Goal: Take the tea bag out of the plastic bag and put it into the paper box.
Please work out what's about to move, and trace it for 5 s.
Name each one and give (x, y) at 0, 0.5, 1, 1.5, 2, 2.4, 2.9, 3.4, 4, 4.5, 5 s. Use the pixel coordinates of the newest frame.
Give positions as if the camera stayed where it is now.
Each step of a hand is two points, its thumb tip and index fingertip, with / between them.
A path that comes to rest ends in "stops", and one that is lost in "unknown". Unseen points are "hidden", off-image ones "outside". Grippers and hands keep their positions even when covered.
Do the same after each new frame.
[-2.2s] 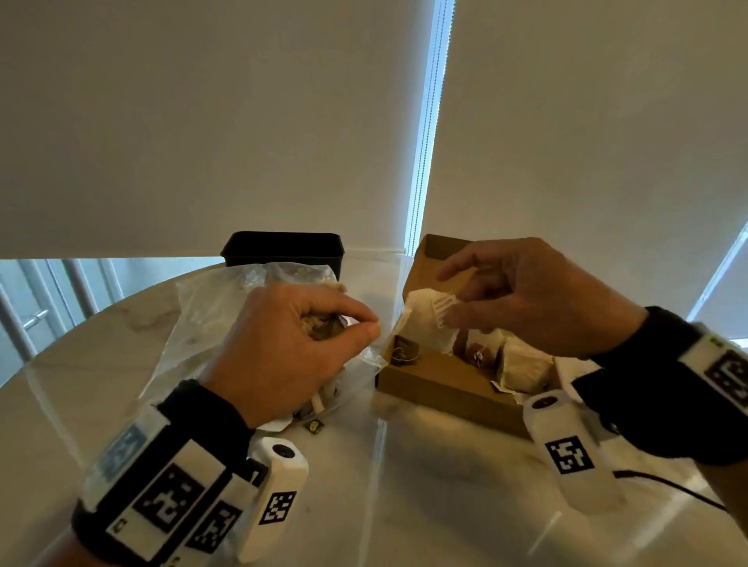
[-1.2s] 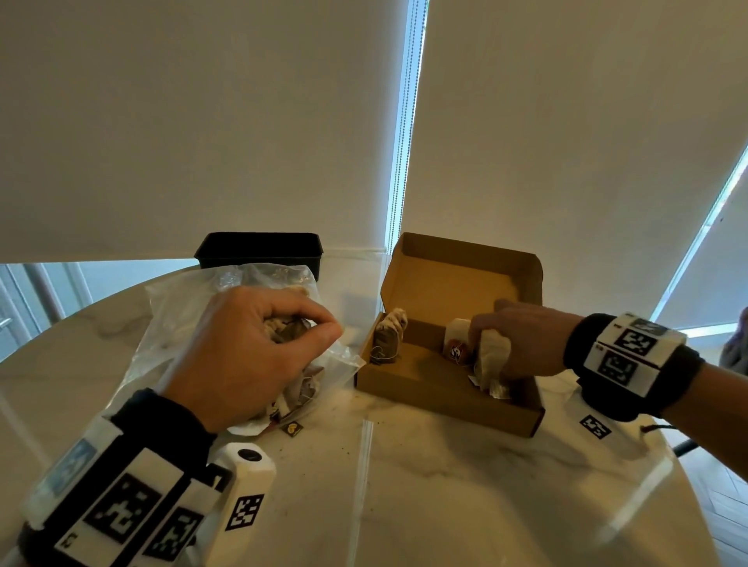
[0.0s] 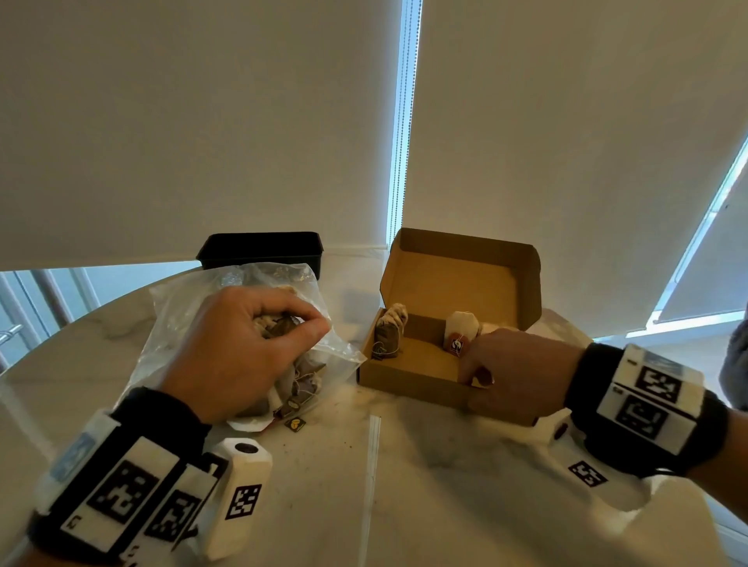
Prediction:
small bunch of brown tea bags: (278, 329) (282, 341) (299, 334) (271, 340) (250, 342) (229, 334) (219, 339) (271, 344) (231, 350) (264, 347) (253, 326)
brown tea bag: hidden hidden hidden (370, 272) (372, 271) (404, 254) (427, 240) (321, 299) (262, 295) (289, 313) (378, 337)
left hand: (328, 324)/(331, 320) (317, 307)/(332, 314) (309, 281)/(331, 258) (284, 276)/(302, 262) (275, 322)/(292, 261) (254, 317)/(274, 258) (240, 298)/(256, 292) (335, 303)/(351, 291) (294, 296)/(296, 296) (330, 329)/(320, 324) (309, 318)/(308, 314)
right hand: (459, 396)/(451, 385) (474, 390)/(454, 385) (309, 307)/(304, 302) (395, 284)/(392, 280) (404, 284)/(393, 280) (433, 267)/(420, 259) (438, 262)/(431, 201) (315, 348)/(301, 301) (373, 314)/(357, 287) (314, 301)/(308, 281) (386, 319)/(380, 317)

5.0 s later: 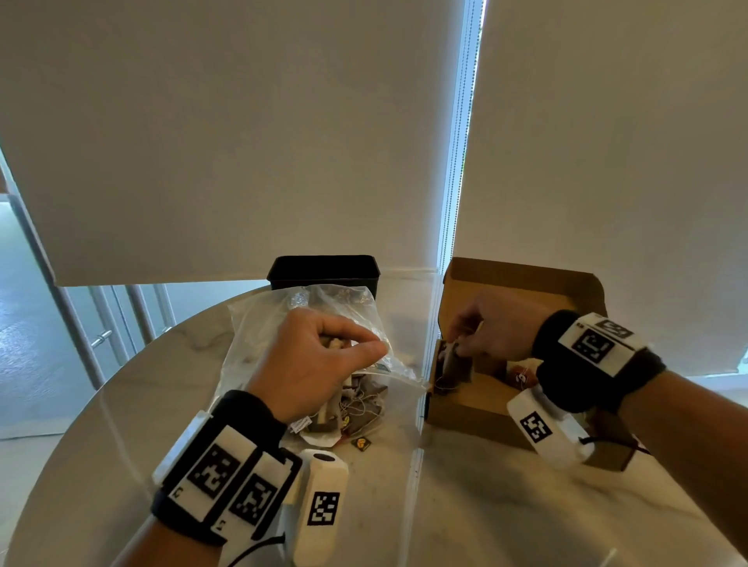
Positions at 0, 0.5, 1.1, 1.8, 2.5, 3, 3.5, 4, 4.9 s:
small bunch of brown tea bags: (335, 347) (330, 343) (333, 332) (337, 411) (350, 419) (321, 388) (305, 377) (331, 395) hidden
brown tea bag: (451, 364) (451, 371) (450, 381) (450, 381) (450, 381) (450, 381) (450, 381) (450, 381) hidden
brown tea bag: hidden hidden hidden (404, 341) (416, 360) (380, 308) (353, 309) (382, 337) (446, 374)
left hand: (386, 342)/(384, 338) (380, 337)/(377, 336) (364, 342)/(378, 303) (396, 381)/(398, 305) (415, 355)/(421, 355) (365, 313)/(379, 304) (338, 308)/(351, 312) (373, 331)/(387, 327) (367, 332)/(369, 333)
right hand: (450, 345)/(446, 343) (446, 364)/(435, 363) (441, 333)/(450, 333) (421, 323)/(412, 328) (433, 331)/(417, 318) (420, 370)/(424, 380) (475, 344)/(466, 348) (387, 315)/(389, 315) (447, 363)/(441, 360)

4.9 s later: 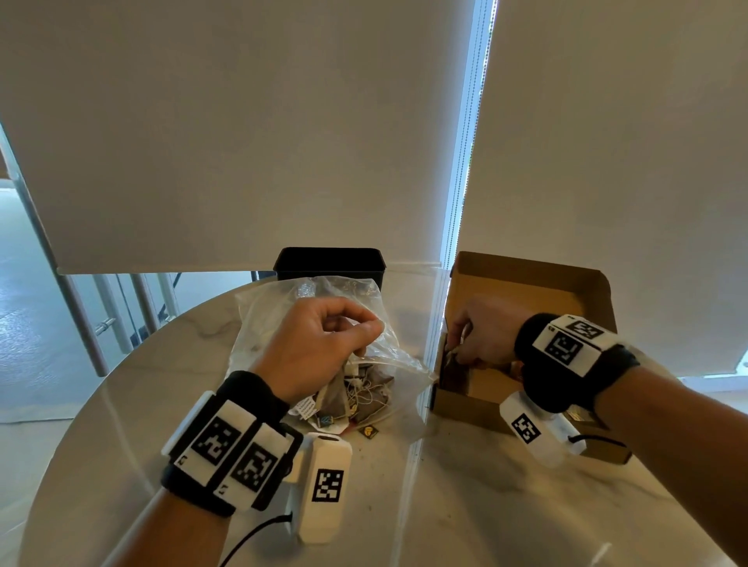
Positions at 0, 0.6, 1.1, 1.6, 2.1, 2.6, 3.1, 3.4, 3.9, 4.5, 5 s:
brown tea bag: hidden hidden hidden (408, 358) (431, 326) (390, 285) (337, 268) (376, 291) (408, 324) (455, 371) (454, 364)
left hand: (379, 320)/(381, 322) (380, 320)/(381, 322) (379, 283)/(391, 293) (351, 272)/(376, 303) (431, 345)/(427, 329) (392, 293)/(390, 305) (333, 275)/(341, 265) (370, 299)/(374, 292) (414, 335)/(413, 315) (392, 320)/(392, 317) (392, 321)/(392, 319)
right hand: (454, 355)/(448, 351) (446, 357)/(443, 347) (355, 368)/(369, 335) (403, 374)/(399, 317) (437, 330)/(428, 331) (398, 386)/(396, 398) (438, 378)/(423, 375) (450, 314)/(432, 300) (427, 307)/(420, 304) (444, 364)/(443, 363) (459, 376)/(459, 351)

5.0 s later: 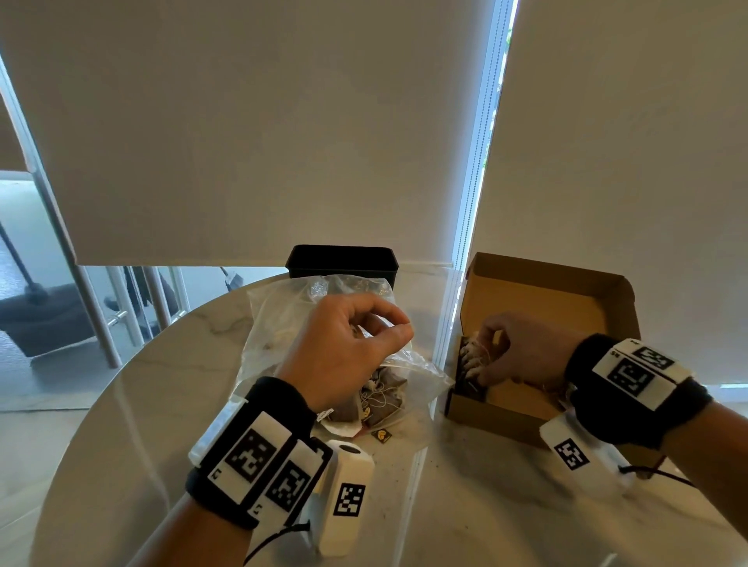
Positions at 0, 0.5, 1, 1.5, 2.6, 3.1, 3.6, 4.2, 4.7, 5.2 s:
brown tea bag: hidden hidden hidden (367, 350) (440, 352) (429, 305) (416, 313) (469, 347) (478, 377) (468, 377)
left hand: (412, 324)/(412, 322) (412, 326)/(413, 326) (416, 328)/(417, 326) (374, 297)/(415, 278) (428, 351)/(445, 338) (397, 300)/(427, 291) (404, 322)/(406, 306) (402, 335)/(397, 328) (358, 370)/(368, 374) (335, 342)/(376, 338)
right hand: (476, 381)/(476, 355) (471, 398)/(452, 348) (465, 394)/(451, 344) (458, 320)/(458, 306) (438, 333)/(438, 327) (383, 391)/(375, 395) (503, 291)/(500, 281) (467, 326)/(468, 316) (469, 362)/(467, 357) (460, 380)/(465, 376)

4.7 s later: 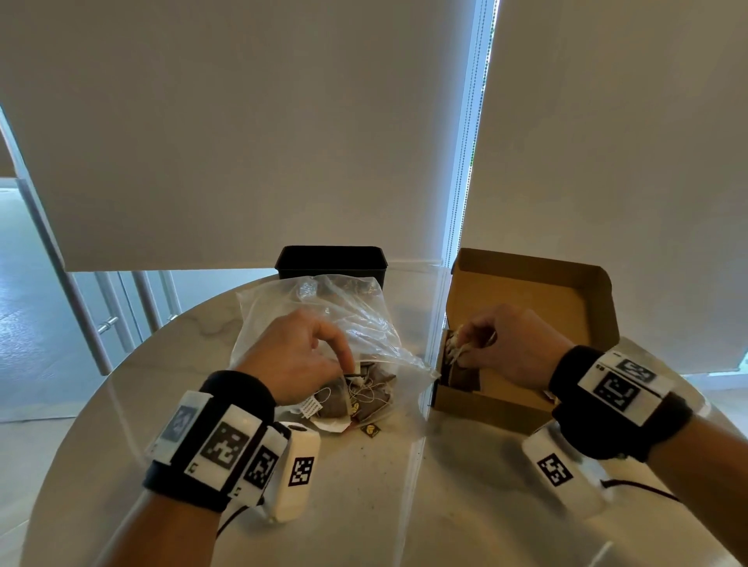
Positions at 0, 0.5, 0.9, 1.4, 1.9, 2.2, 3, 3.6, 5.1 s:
bunch of brown and white tea bags: hidden (340, 384) (340, 384) (340, 384) (331, 372) (332, 376) (322, 394) (361, 339) (343, 296)
left hand: (344, 366)/(353, 369) (321, 340)/(362, 334) (327, 325)/(359, 319) (323, 317)/(352, 304) (320, 307)/(352, 292) (318, 308)/(348, 294) (320, 316)/(350, 297) (322, 310)/(352, 300) (353, 268)/(371, 274)
right hand: (454, 355)/(452, 350) (446, 373)/(450, 370) (445, 368)/(445, 358) (375, 355)/(361, 345) (337, 398)/(350, 399) (339, 404)/(347, 397) (324, 400)/(331, 395) (373, 334)/(368, 331) (338, 414)/(338, 384)

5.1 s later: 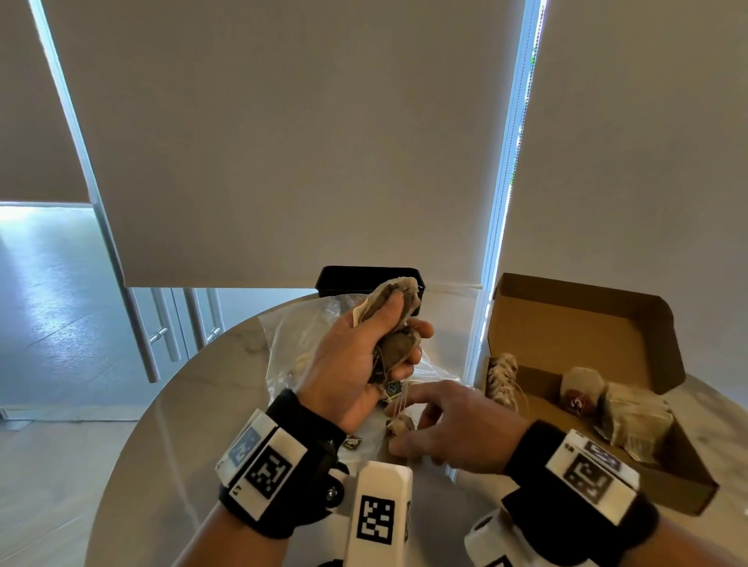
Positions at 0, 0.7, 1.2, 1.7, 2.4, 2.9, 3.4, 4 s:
bunch of brown and white tea bags: (392, 325) (412, 355) (405, 344) (370, 337) (404, 345) (387, 329) (362, 314) (374, 323)
brown tea bag: hidden hidden (438, 368) (542, 300) (456, 348) (442, 329) (412, 311) (425, 326)
left hand: (401, 298)/(417, 303) (423, 319)/(438, 325) (446, 341)/(439, 335) (392, 321)/(398, 321) (442, 355)/(436, 333) (434, 336)/(425, 313) (401, 318)/(394, 304) (419, 329)/(413, 315)
right hand: (381, 443)/(379, 411) (410, 348)/(414, 362) (449, 349)/(436, 351) (554, 263)/(546, 276) (454, 347)/(444, 312) (418, 376)/(418, 343) (466, 387)/(445, 386) (438, 329)/(437, 265)

